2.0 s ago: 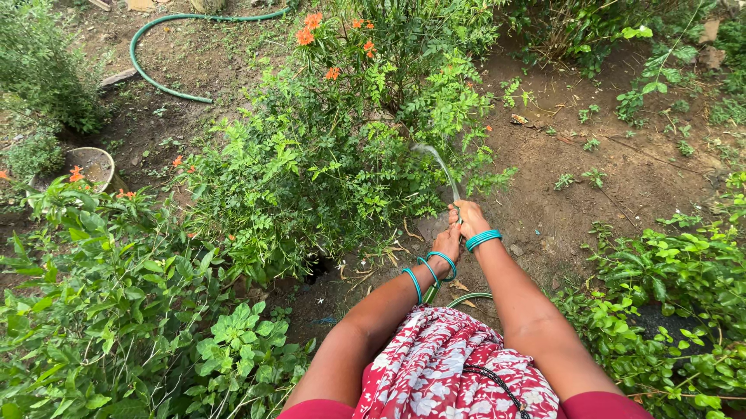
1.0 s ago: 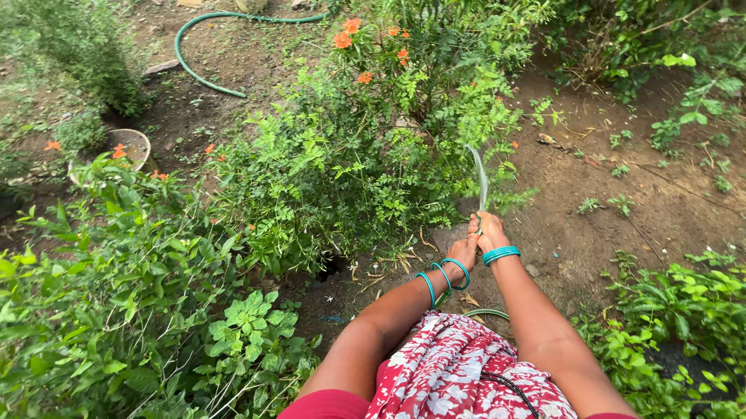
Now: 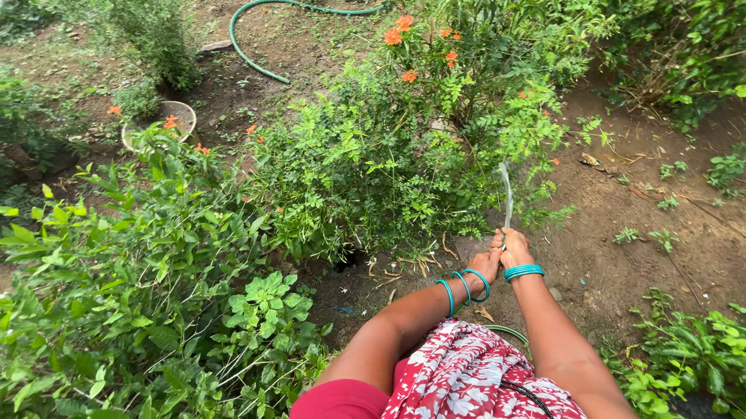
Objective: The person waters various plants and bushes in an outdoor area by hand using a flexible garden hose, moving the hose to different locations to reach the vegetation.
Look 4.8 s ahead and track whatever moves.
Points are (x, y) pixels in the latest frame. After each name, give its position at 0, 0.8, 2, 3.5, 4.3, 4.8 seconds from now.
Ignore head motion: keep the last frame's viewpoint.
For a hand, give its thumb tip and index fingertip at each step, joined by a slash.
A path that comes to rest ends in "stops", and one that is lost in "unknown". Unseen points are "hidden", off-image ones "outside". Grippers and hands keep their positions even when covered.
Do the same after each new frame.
green garden hose: (504, 243) (497, 243) (470, 233) (401, 246) (359, 233) (326, 247)
left hand: (501, 247)/(501, 266) (495, 248)/(498, 265) (474, 241)/(480, 256) (408, 248)/(420, 251) (363, 234)/(379, 236) (327, 248)/(350, 247)
right hand: (503, 223)/(495, 227) (493, 225)/(488, 230) (461, 215)/(460, 224) (379, 242)/(383, 249) (336, 229)/(341, 236) (302, 242)/(307, 247)

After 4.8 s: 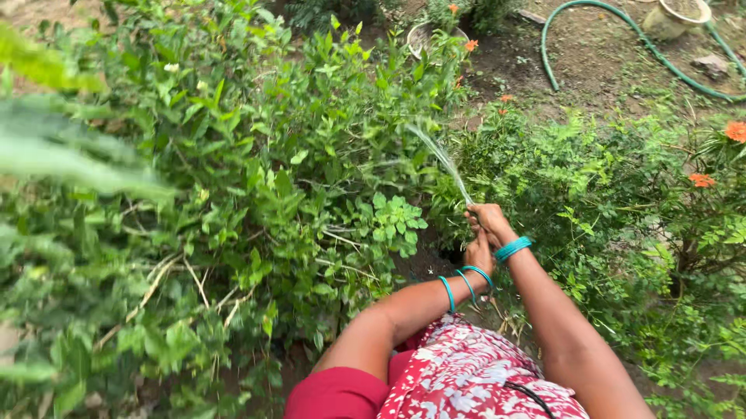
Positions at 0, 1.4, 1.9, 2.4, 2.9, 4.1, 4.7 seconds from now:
green garden hose: (479, 225) (475, 284) (466, 306) (466, 313) (467, 332) (495, 343) (490, 323)
left hand: (481, 226)/(494, 244) (479, 289)/(481, 306) (469, 307)/(478, 328) (467, 321)/(472, 343) (472, 332)/(483, 358) (499, 349)/(509, 376) (494, 329)/(500, 350)
right hand: (468, 204)/(467, 210) (467, 263)/(467, 265) (456, 283)/(455, 286) (462, 293)/(460, 296) (451, 314)/(450, 324) (487, 325)/(481, 330) (485, 303)/(483, 306)

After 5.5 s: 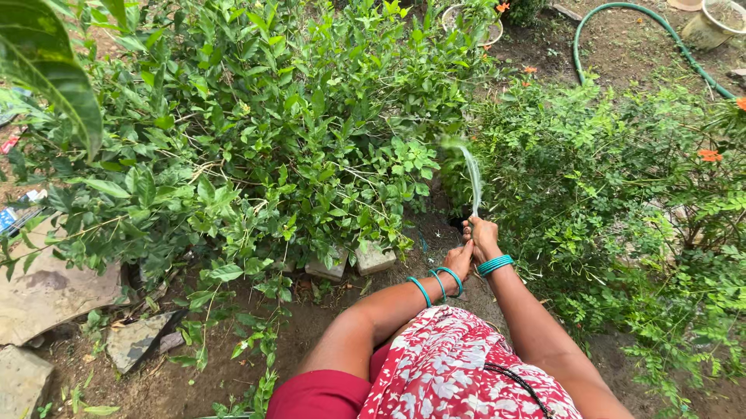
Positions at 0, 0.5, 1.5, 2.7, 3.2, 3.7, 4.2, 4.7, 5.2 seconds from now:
green garden hose: (471, 233) (473, 243) (428, 238) (380, 224) (372, 205) (370, 188) (371, 220) (379, 233) (406, 204)
left hand: (472, 239)/(476, 258) (476, 247)/(482, 265) (433, 240)/(451, 262) (380, 230)/(402, 249) (368, 210)/(386, 232) (368, 196)/(389, 214) (373, 222)/(399, 242) (380, 235)/(407, 249) (406, 212)/(423, 228)
right hand: (470, 214)/(467, 217) (466, 223)/(465, 227) (415, 221)/(415, 230) (367, 207)/(366, 214) (360, 184)/(361, 196) (357, 165)/(358, 177) (353, 207)/(357, 217) (358, 221)/(365, 230) (399, 186)/(397, 193)

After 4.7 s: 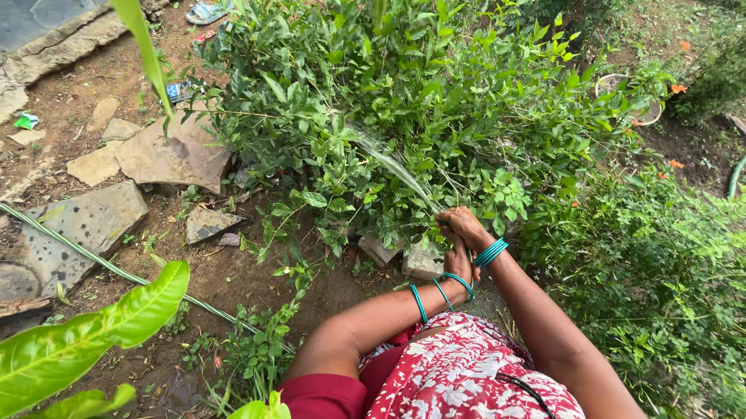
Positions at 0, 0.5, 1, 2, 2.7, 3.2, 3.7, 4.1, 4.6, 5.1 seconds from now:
green garden hose: (453, 232) (490, 219) (495, 207) (489, 182) (515, 212) (539, 225) (655, 272) outside outside outside
left hand: (454, 232)/(472, 258) (489, 224)/(496, 248) (492, 215)/(501, 240) (489, 193)/(498, 217) (508, 213)/(505, 238) (530, 226)/(520, 251) (640, 274)/(615, 289) outside/(717, 362) outside outside
right hand: (439, 213)/(441, 223) (491, 201)/(486, 207) (497, 184)/(490, 194) (487, 157)/(483, 172) (521, 196)/(514, 198) (548, 210)/(538, 212) (698, 251)/(680, 250) outside outside outside

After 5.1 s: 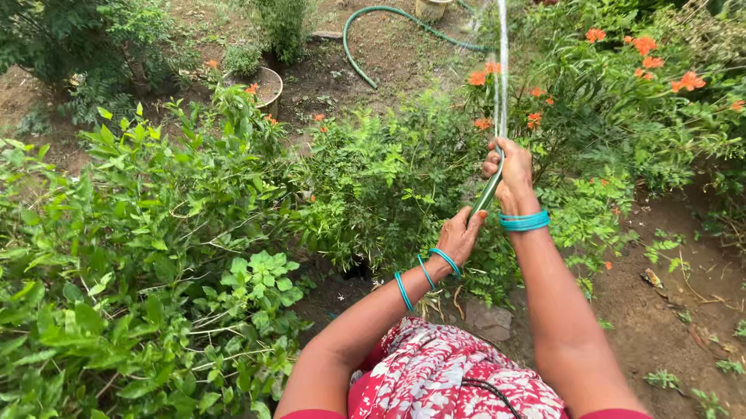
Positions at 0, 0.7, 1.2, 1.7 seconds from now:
green garden hose: (488, 190) (483, 158) (508, 144) (548, 92)
left hand: (483, 214)/(475, 224) (465, 191)/(461, 198) (520, 127)/(523, 142) (542, 106)/(545, 122)
right hand: (502, 139)/(495, 147) (514, 81)/(507, 89) (546, 31)/(544, 40) outside/(567, 14)

